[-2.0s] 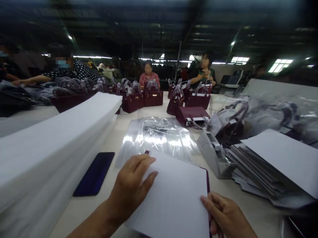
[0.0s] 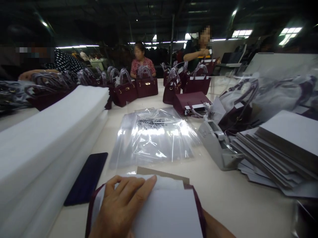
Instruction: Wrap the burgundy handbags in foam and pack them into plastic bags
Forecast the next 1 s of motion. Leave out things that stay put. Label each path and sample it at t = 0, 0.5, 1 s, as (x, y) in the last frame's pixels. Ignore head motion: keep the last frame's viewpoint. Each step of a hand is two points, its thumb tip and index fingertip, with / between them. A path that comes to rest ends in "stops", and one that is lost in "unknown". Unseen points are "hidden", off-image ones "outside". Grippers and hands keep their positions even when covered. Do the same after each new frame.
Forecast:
foam-wrapped burgundy handbag: (147, 208) (157, 200) (156, 195)
white cardboard sheet: (159, 213) (168, 198) (162, 198)
left hand: (161, 226)/(154, 177) (184, 210)/(168, 162) (132, 157)/(122, 138)

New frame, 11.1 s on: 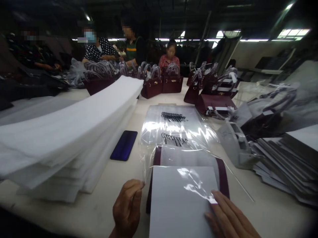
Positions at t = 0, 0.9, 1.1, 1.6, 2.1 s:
foam-wrapped burgundy handbag: (188, 182) (188, 190) (188, 190) (189, 189) (189, 164)
white cardboard sheet: (184, 202) (187, 208) (187, 193) (196, 188) hidden
clear plastic bag with logo: (184, 162) (185, 168) (186, 166) (188, 170) (190, 166)
left hand: (137, 191)/(143, 188) (155, 199)/(164, 193) (156, 195)/(165, 187) (160, 200)/(169, 192) (164, 133)/(170, 127)
right hand: (209, 213)/(207, 201) outside/(203, 213) (225, 215)/(206, 190) outside (207, 137)/(202, 130)

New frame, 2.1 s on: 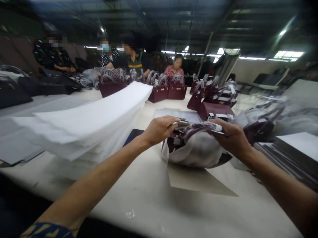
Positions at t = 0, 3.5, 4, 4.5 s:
foam-wrapped burgundy handbag: (196, 147) (209, 147) (198, 154) (208, 151)
cardboard sheet with brown back: (199, 180) hidden (195, 175) (205, 172)
clear plastic bag with logo: (196, 151) (209, 154) (196, 156) (206, 158)
left hand: (177, 123)/(182, 120) (192, 187)/(194, 161) (197, 132)/(191, 134) (210, 115)/(201, 117)
right hand: (210, 130)/(206, 124) (214, 118)/(215, 119) unknown

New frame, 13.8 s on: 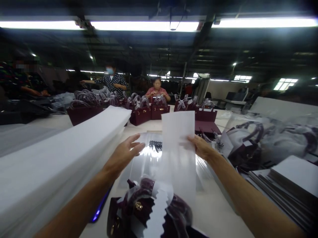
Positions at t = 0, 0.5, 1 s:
burgundy handbag with gold clasp: (149, 215) (149, 215) (169, 229)
white foam sheet: (179, 152) (175, 147) hidden
left hand: (142, 143)/(139, 136) (177, 138)/(172, 125) outside/(131, 233)
right hand: (187, 137)/(183, 136) (174, 145)/(176, 136) unknown

